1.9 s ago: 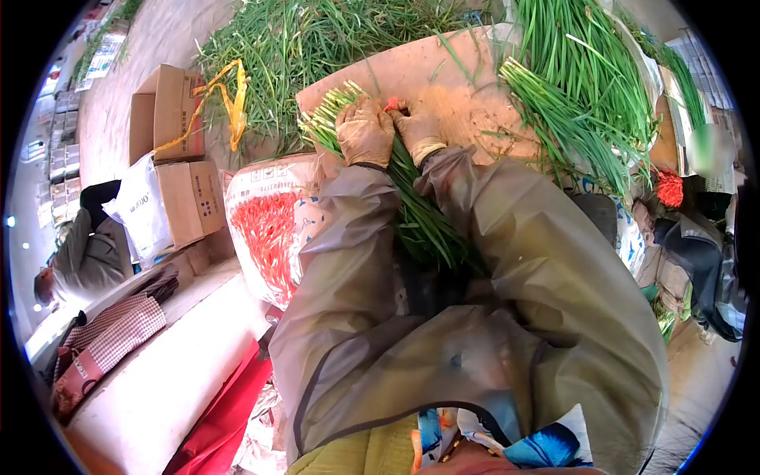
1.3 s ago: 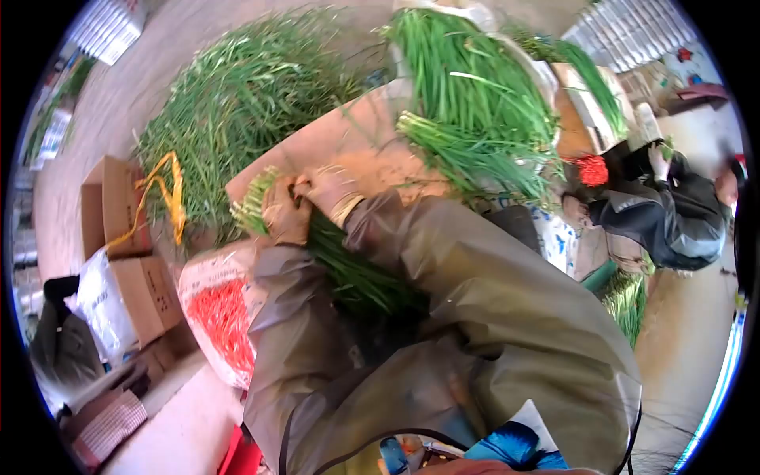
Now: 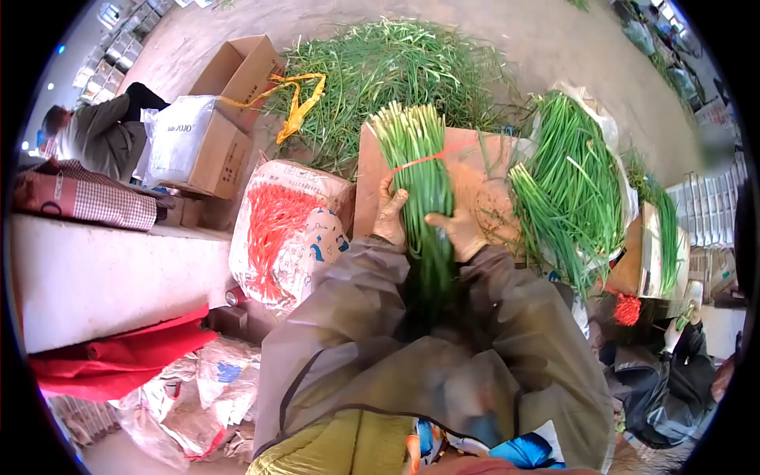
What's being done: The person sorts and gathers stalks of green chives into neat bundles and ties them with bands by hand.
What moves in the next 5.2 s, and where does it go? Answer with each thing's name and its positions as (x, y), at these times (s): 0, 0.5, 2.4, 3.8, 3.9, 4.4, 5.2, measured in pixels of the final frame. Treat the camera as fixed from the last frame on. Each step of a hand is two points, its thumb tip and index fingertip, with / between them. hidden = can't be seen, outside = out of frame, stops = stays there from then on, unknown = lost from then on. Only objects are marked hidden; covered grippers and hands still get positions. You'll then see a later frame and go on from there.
large bundle of green chives: (424, 202) (526, 204) (432, 208) (396, 201) (378, 202) (475, 172) (447, 165)
red tying band: (419, 160) (431, 188) (462, 198) (463, 199) (460, 194) (460, 210) (458, 259)
left hand: (402, 188)/(403, 173) (453, 186)/(498, 179) (425, 203)/(427, 176) (444, 190)/(438, 181) (460, 189)/(449, 174) (487, 212)/(457, 154) (460, 245)/(438, 190)
right hand: (429, 215)/(434, 190) (474, 166)/(484, 161) (468, 236)/(479, 228) (532, 143)/(524, 152) (517, 202)/(510, 208) (489, 199)/(491, 187) (455, 225)/(450, 197)

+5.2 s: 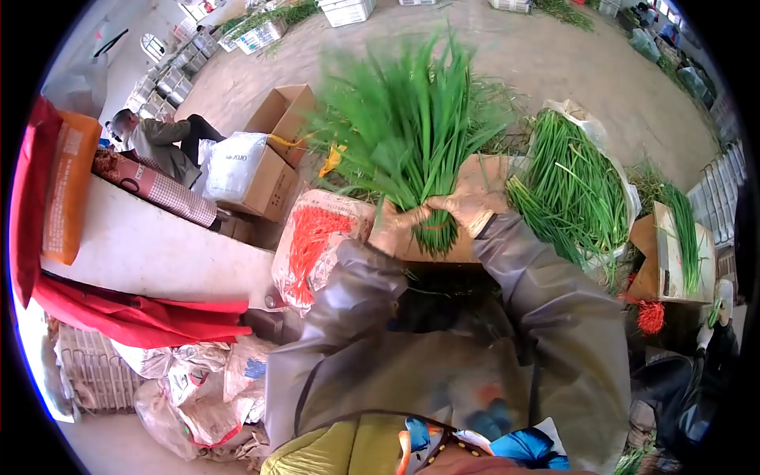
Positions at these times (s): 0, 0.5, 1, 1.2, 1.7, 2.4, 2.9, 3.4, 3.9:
large bundle of green chives: (418, 160) (441, 155) (444, 201) (439, 203) (407, 238) (367, 257) (367, 263) (381, 262) (393, 234)
red tying band: (435, 229) (450, 234) (445, 278) (448, 271) (424, 285) (397, 331) (400, 330) (410, 327) (419, 286)
left hand: (431, 214)/(416, 180) (441, 205)/(434, 178) (407, 213)/(411, 200) (412, 208)/(416, 194) (369, 297)/(385, 275) (355, 269)/(376, 258) (358, 275)/(377, 263) (372, 266)/(393, 254) (384, 233)/(405, 226)
right hand: (428, 202)/(426, 185) (447, 193)/(458, 159) (479, 211)/(483, 186) (467, 242)/(463, 217) (395, 268)/(379, 277) (384, 244)/(368, 234) (390, 250)/(395, 250) (392, 249)/(391, 227) (424, 249)/(429, 246)

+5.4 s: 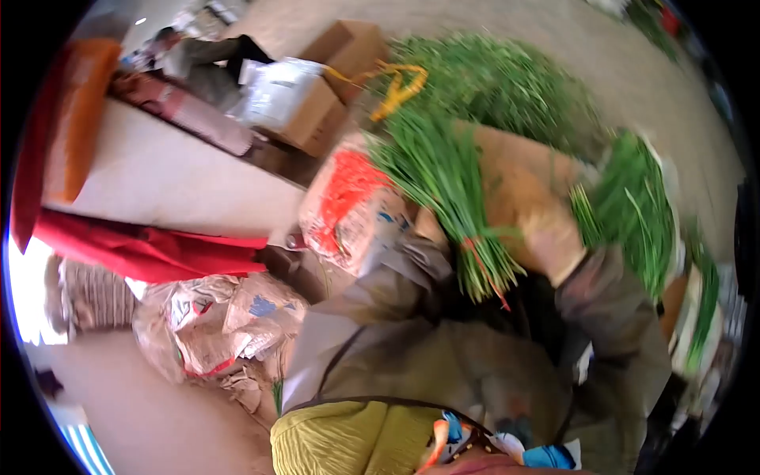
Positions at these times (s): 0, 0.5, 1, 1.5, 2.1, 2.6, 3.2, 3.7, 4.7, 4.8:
large bundle of green chives: (449, 196) (476, 198) (479, 212) (477, 206) (440, 213) (490, 219) (466, 219) (264, 265) (291, 399) (291, 399)
red tying band: (474, 242) (485, 280) (481, 299) (481, 297) (464, 276) (473, 327) (453, 319) (275, 315) hidden hidden
left hand: (443, 185)/(464, 186) (479, 220)/(484, 207) (464, 226)/(481, 217) (468, 229)/(475, 216) (410, 225)/(427, 209) (472, 281)/(471, 253) (425, 327)/(428, 263) (260, 316)/(266, 297) (276, 333)/(281, 329) (280, 296)/(282, 295)
right hand: (534, 219)/(538, 224) (501, 237)/(510, 213) (522, 226)/(521, 212) (528, 230)/(527, 222) (572, 333)/(565, 333) (501, 245)/(508, 224) (485, 227)/(495, 198) (392, 183)/(399, 161) (486, 258)/(488, 251) (483, 254)/(487, 251)

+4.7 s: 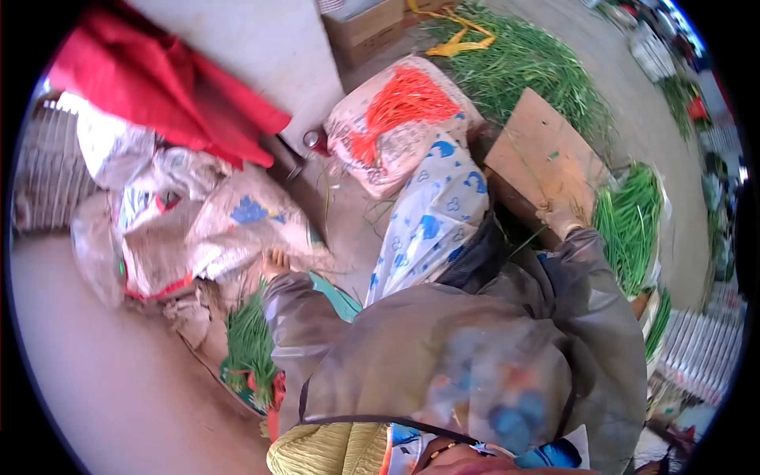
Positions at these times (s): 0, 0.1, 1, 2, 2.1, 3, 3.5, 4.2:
red tying band: hidden hidden hidden (511, 87) (524, 108) (560, 164) (550, 158) (550, 158)
small bunch of green chives: (608, 229) (608, 229) (608, 229) (608, 229) (608, 229) (621, 213) (614, 229) (604, 235)
left hand: (261, 250)/(268, 245) (297, 197)/(300, 197) (457, 110)/(455, 108) (547, 79)/(546, 79) (559, 99)/(560, 98) (586, 189)/(586, 179) (612, 243)/(609, 242) (594, 258)/(586, 249)
right hand: (537, 214)/(537, 208) (540, 208)/(541, 207) (533, 187)/(543, 179) (569, 183)/(578, 178) (553, 195)/(561, 190) (618, 215)/(622, 212) (624, 226)/(623, 221) (656, 226)/(651, 219)

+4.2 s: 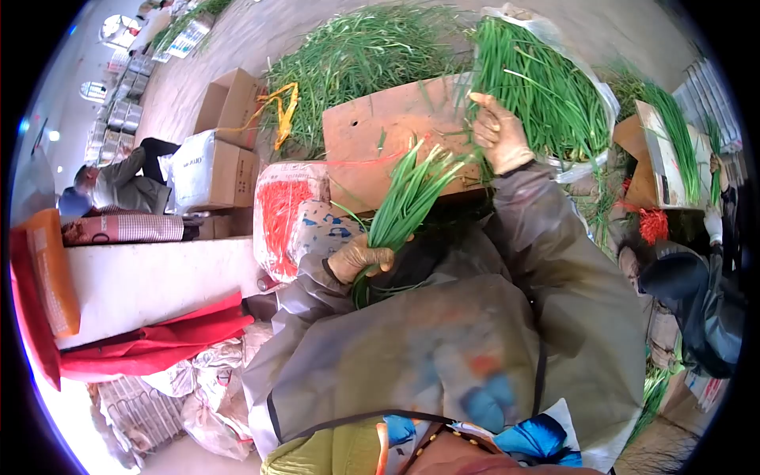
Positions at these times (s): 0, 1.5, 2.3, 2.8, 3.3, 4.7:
small bunch of green chives: (401, 214) (412, 223) (428, 176) (373, 153) (391, 80) (109, 17)
left hand: (395, 256)/(407, 238) (402, 261)/(405, 255) (408, 196)/(417, 194) (373, 185)/(378, 189) (389, 110)/(390, 121) (98, 41)/(117, 43)
right hand: (487, 99)/(477, 99) (441, 188)/(429, 176) (456, 154)/(453, 155) (465, 134)/(466, 134) (462, 155)/(452, 167) outside

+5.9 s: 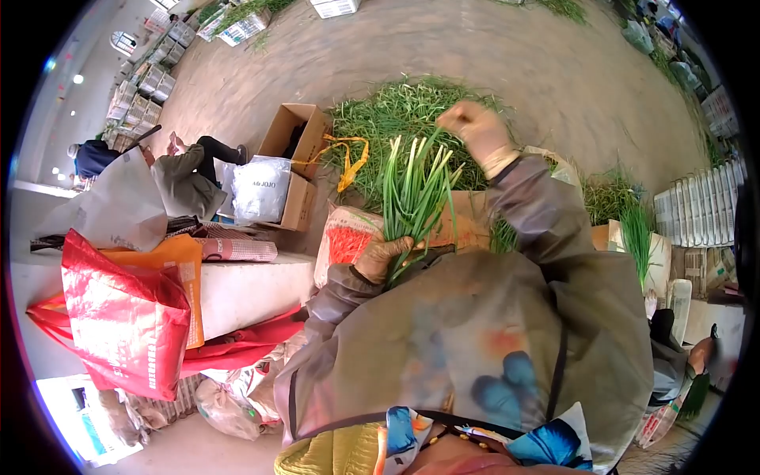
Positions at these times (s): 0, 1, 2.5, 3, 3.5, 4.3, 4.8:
small bunch of green chives: (412, 202) (385, 214) (388, 197) (412, 214) (412, 209) (393, 205) (421, 193)
left hand: (413, 241)/(419, 230) (387, 246)/(397, 240) (398, 236)/(404, 227) (407, 246)/(412, 236) (403, 246)/(406, 242) (392, 245)/(393, 233) (422, 229)/(421, 222)
right hand: (442, 121)/(447, 119) (504, 23)/(488, 28) (425, 210)/(424, 211) (426, 185)/(414, 171) (438, 140)/(430, 130) (479, 85)/(482, 82) (433, 144)/(408, 138)

